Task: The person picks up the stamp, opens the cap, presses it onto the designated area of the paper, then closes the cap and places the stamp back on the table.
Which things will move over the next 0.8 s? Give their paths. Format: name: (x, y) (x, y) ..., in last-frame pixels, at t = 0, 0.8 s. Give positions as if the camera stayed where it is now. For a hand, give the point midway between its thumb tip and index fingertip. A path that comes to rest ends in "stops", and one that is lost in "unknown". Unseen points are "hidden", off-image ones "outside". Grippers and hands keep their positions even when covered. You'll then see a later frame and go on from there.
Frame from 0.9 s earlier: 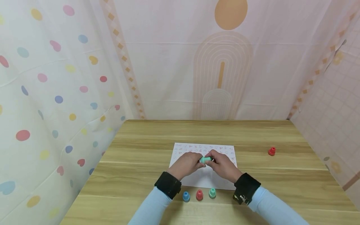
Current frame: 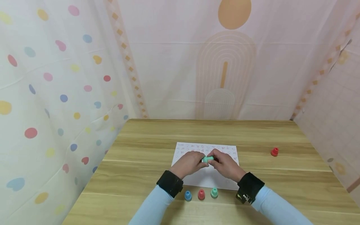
mint green stamp: (210, 159) (216, 152)
right hand: (199, 160) (206, 153)

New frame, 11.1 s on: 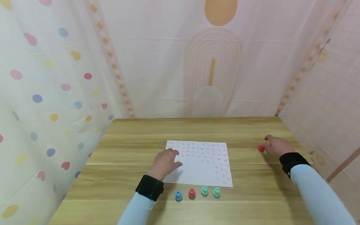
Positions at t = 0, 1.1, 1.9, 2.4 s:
red stamp: (261, 148) (262, 143) (247, 138) (234, 140)
left hand: (172, 159) (173, 159) (176, 158) (179, 157)
right hand: (253, 141) (250, 144) (236, 137) (223, 140)

